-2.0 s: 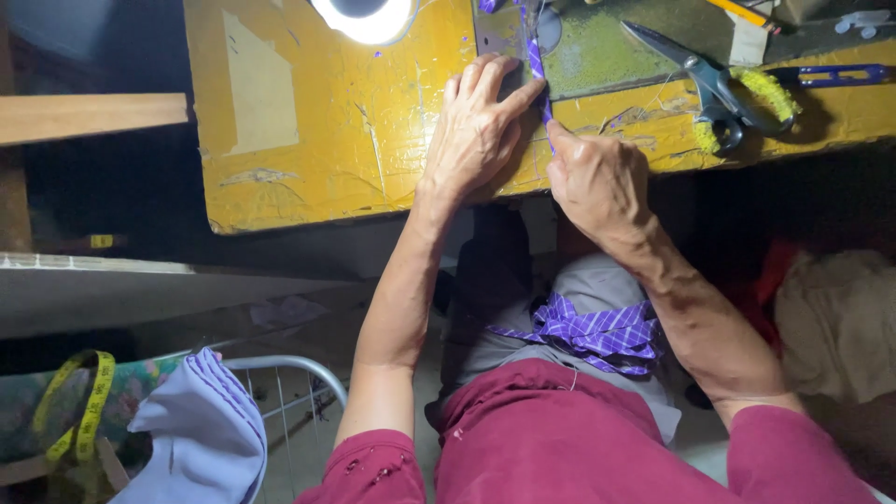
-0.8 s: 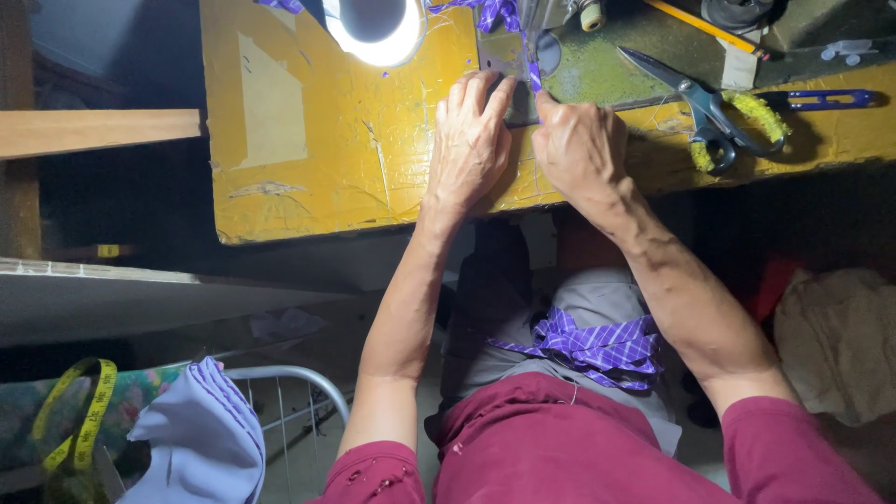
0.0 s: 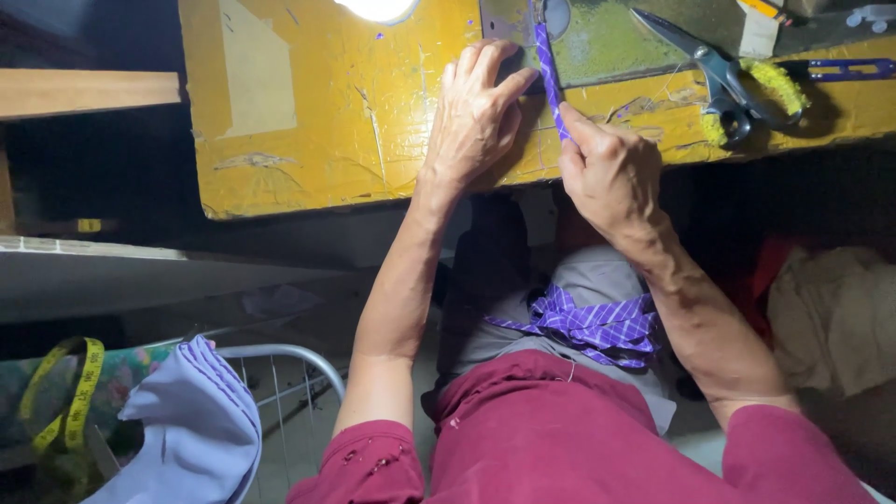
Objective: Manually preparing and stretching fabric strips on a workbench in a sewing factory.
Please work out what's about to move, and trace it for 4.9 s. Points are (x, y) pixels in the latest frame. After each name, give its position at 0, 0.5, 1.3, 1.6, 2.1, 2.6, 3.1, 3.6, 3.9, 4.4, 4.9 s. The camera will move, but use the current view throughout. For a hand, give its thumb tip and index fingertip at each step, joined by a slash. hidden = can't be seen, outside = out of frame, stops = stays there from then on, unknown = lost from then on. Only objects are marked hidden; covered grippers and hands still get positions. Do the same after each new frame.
purple plaid fabric strip: (550, 77) (546, 59) (541, 44) (540, 41) (550, 72) (552, 76) (546, 54) (542, 46) (543, 43) (547, 53) (552, 75)
left hand: (507, 99)/(530, 72) (524, 97)/(546, 65) (503, 103)/(535, 56) (504, 90)/(517, 39) (505, 90)/(520, 61) (507, 98)/(526, 70) (541, 97)/(550, 63) (519, 91)/(542, 59) (514, 90)/(539, 60) (502, 88)/(527, 63) (507, 103)/(541, 75)
right hand: (574, 141)/(561, 105) (569, 156)/(556, 112) (554, 122)/(547, 85) (554, 102)/(544, 60) (567, 121)/(560, 95) (576, 139)/(564, 103) (570, 152)/(559, 107) (559, 134)/(554, 96) (552, 117)/(550, 75) (564, 92)/(552, 85) (581, 139)/(561, 100)

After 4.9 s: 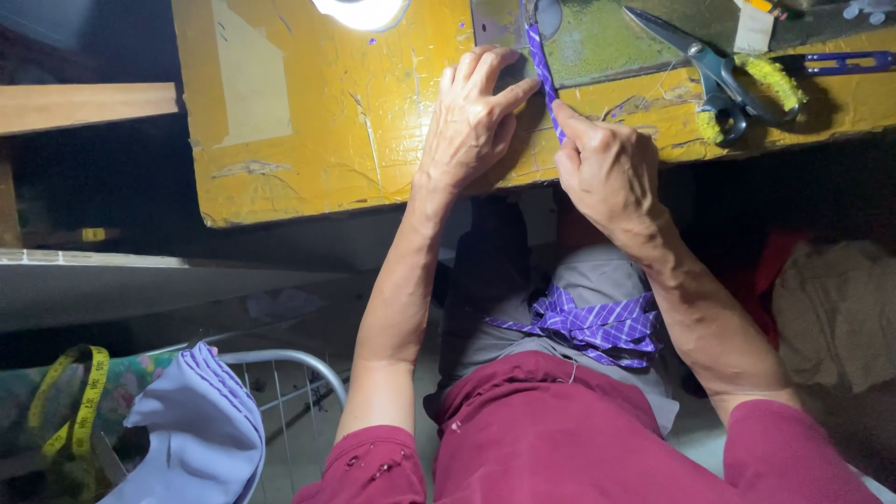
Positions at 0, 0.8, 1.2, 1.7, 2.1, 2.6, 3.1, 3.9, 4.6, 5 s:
purple plaid fabric strip: (546, 77) (537, 53) (534, 47) (536, 50) (543, 78) (539, 61) (534, 46) (541, 68) (540, 58) (537, 48)
left hand: (502, 106)/(535, 77) (510, 99)/(536, 68) (499, 101)/(530, 65) (497, 95)/(516, 56) (503, 99)/(529, 71) (505, 101)/(537, 69) (500, 104)/(531, 60) (494, 93)/(513, 67) (540, 101)/(546, 65) (526, 96)/(537, 68)
right hand: (576, 140)/(556, 101) (559, 141)/(545, 95) (548, 120)/(538, 79) (549, 93)/(538, 59) (566, 134)/(554, 97) (563, 146)/(551, 106) (554, 130)/(544, 88) (557, 106)/(562, 116) (565, 148)/(556, 106) (557, 144)/(545, 101)

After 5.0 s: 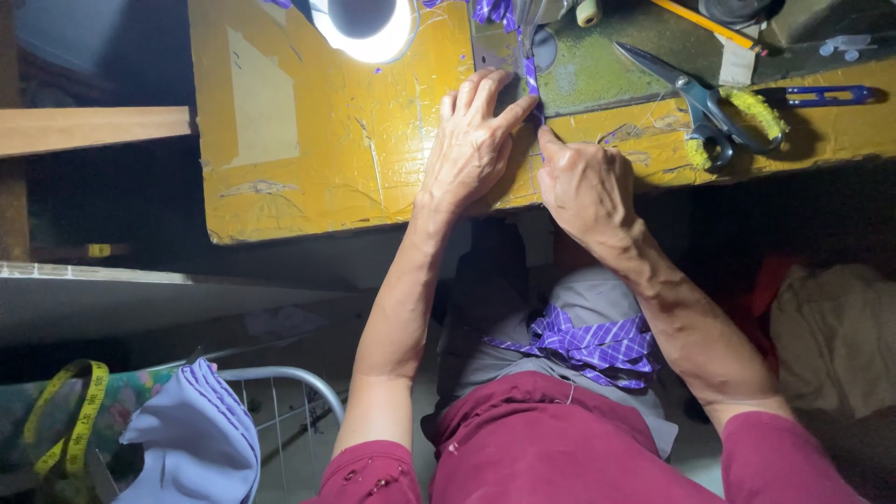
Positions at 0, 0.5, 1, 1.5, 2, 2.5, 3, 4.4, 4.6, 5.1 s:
purple plaid fabric strip: (532, 80) (531, 79) (530, 71) (539, 106) (535, 87) (530, 78) (530, 76) (535, 86) (533, 81) (531, 78)
left hand: (522, 123)/(533, 97) (494, 126)/(518, 87) (490, 120)/(506, 83) (498, 123)/(513, 105) (530, 133)/(541, 96) (514, 124)/(532, 93) (494, 126)/(521, 87) (530, 128)/(540, 97) (529, 126)/(538, 97) (492, 122)/(512, 80)
right hand: (552, 168)/(540, 128) (546, 141)/(536, 106) (545, 112)/(536, 79) (562, 155)/(551, 124) (562, 170)/(547, 135) (552, 164)/(540, 129) (546, 140)/(534, 106) (560, 166)/(549, 131) (559, 167)/(546, 130) (550, 139)/(540, 103)

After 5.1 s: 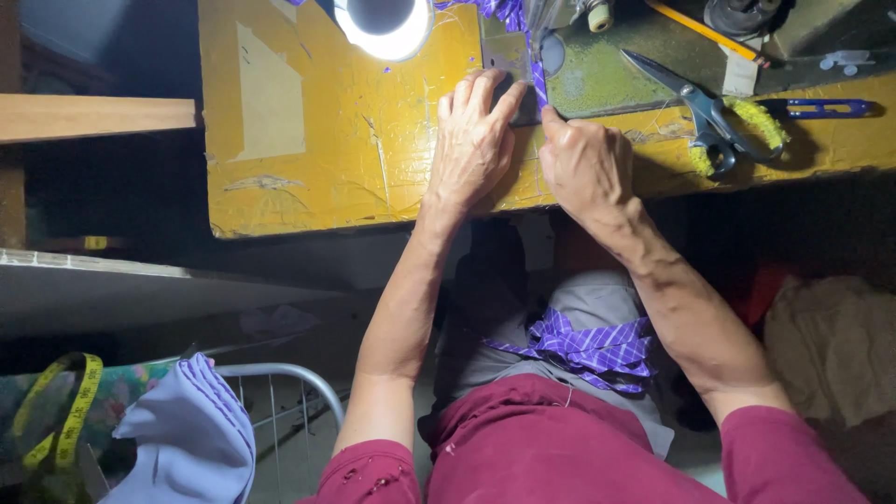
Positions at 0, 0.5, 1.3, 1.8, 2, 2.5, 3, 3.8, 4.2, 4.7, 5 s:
purple plaid fabric strip: (539, 83) (549, 105) (547, 97) (544, 89) (542, 86) (539, 78) (539, 68) (547, 94) (541, 76) stops
left hand: (499, 124)/(520, 84) (502, 126)/(525, 87) (515, 124)/(542, 101) (540, 129)/(548, 100) (536, 129)/(546, 100) (501, 127)/(536, 89) (503, 119)/(517, 80) (511, 126)/(533, 90) (528, 116)/(541, 84) (515, 107)/(535, 74) (508, 104)/(528, 74)
right hand: (556, 143)/(547, 107) (554, 133)/(560, 119) (568, 141)/(551, 102) (563, 144)/(553, 113) (561, 150)/(552, 112) (554, 134)/(545, 95) (551, 102)/(543, 74) (568, 150)/(554, 116) (560, 162)/(548, 119) (554, 141)/(542, 103) (551, 122)/(542, 93)

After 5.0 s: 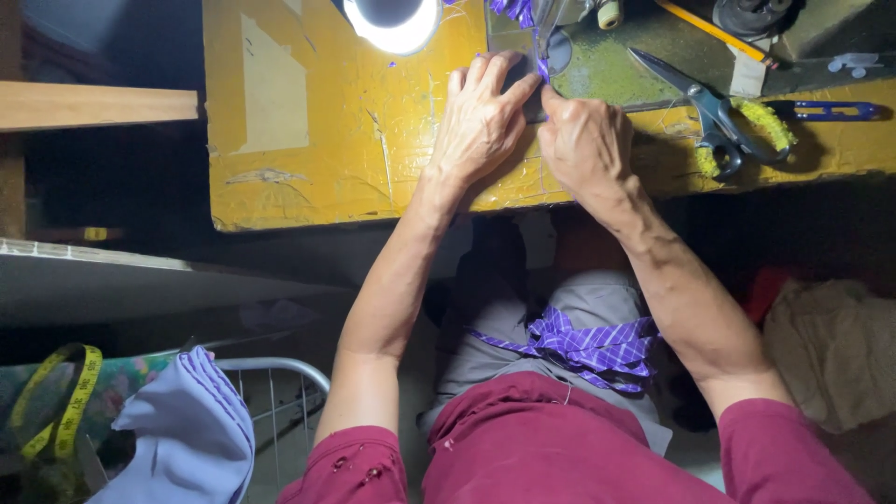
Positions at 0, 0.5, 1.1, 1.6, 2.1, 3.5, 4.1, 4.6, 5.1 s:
purple plaid fabric strip: (543, 71) (553, 110) (549, 84) (546, 74) (544, 73) (552, 101) (554, 108) (555, 112) (552, 100)
left hand: (514, 102)/(534, 73) (507, 110)/(529, 83) (520, 120)/(552, 88) (520, 111)/(544, 83) (506, 107)/(538, 80) unknown
right hand: (556, 121)/(547, 92) (569, 156)/(562, 129) (574, 175)/(560, 141) (560, 159)/(548, 122) (560, 129)/(552, 109) (562, 145)/(564, 127) (572, 146)/(564, 123) (578, 143)/(562, 113) (573, 148)/(556, 125)

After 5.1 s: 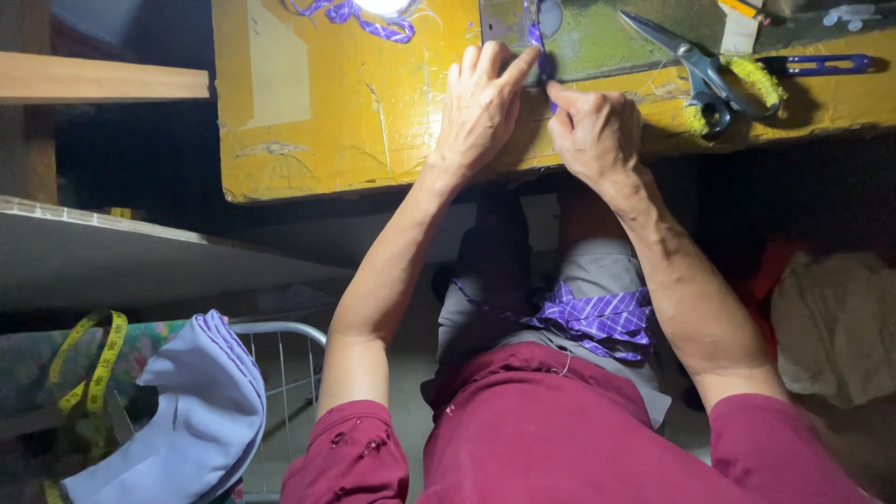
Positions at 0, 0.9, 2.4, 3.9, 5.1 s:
purple plaid fabric strip: (542, 63) (535, 43) (535, 46) (537, 70) (531, 40)
left hand: (512, 77)/(534, 45) (490, 65)/(525, 30) (506, 76)/(535, 53) (494, 73)/(515, 53) (511, 80)/(533, 52)
right hand: (563, 110)/(547, 89) (551, 97)/(540, 64) (558, 133)/(548, 95) (548, 97)/(557, 123) (552, 121)/(539, 86)

